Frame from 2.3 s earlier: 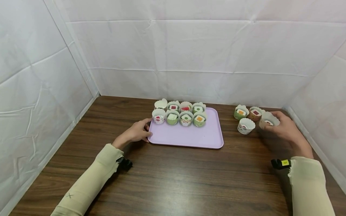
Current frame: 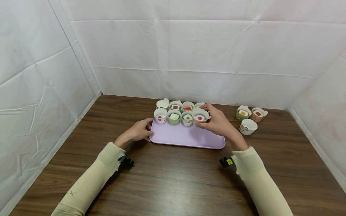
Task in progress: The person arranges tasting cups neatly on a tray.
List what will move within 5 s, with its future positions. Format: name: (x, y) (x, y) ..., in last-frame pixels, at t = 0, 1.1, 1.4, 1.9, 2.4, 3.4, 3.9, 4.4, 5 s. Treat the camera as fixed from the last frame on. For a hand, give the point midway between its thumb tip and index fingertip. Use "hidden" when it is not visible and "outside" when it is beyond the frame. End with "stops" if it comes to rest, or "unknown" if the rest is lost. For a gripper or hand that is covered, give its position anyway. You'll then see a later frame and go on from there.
pale pink paper cup with red-dot sample: (201, 117) (165, 121) (160, 125) (159, 127) stops
right hand: (199, 116) (165, 120) (162, 124) (161, 126) (163, 124) (164, 125) (167, 127) (174, 127) (199, 122)

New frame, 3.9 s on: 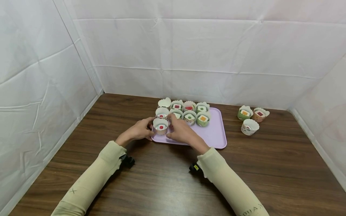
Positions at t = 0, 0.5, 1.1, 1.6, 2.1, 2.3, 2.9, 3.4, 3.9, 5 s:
right hand: (168, 126) (176, 126) (201, 122) (229, 113) (243, 116) (243, 118) (244, 123) (245, 125) (245, 124) (240, 121)

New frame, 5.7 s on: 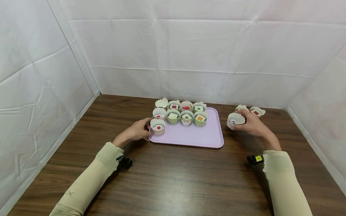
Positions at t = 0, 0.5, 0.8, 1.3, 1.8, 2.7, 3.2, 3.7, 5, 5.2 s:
white patterned paper cup with red-dot sample: (235, 121) (225, 120) (218, 119) (202, 119) (187, 120) (173, 126) stops
right hand: (232, 120) (221, 120) (214, 119) (200, 119) (185, 119) (173, 123) (173, 124) (174, 124) (176, 125) (177, 126)

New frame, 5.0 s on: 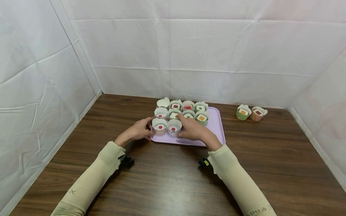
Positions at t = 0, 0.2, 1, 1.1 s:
right hand: (178, 125) (179, 126) (193, 122) unknown

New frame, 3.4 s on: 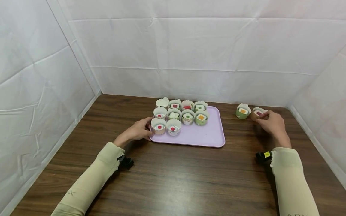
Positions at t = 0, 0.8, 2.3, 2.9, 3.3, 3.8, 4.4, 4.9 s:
pink paper cup with dark red square sample: (258, 114) (260, 120) (258, 112) (247, 110) (239, 112) (231, 113) (217, 116) (202, 119)
right hand: (257, 117) (258, 120) (254, 108) (243, 106) (235, 109) (228, 111) (214, 114) (201, 117)

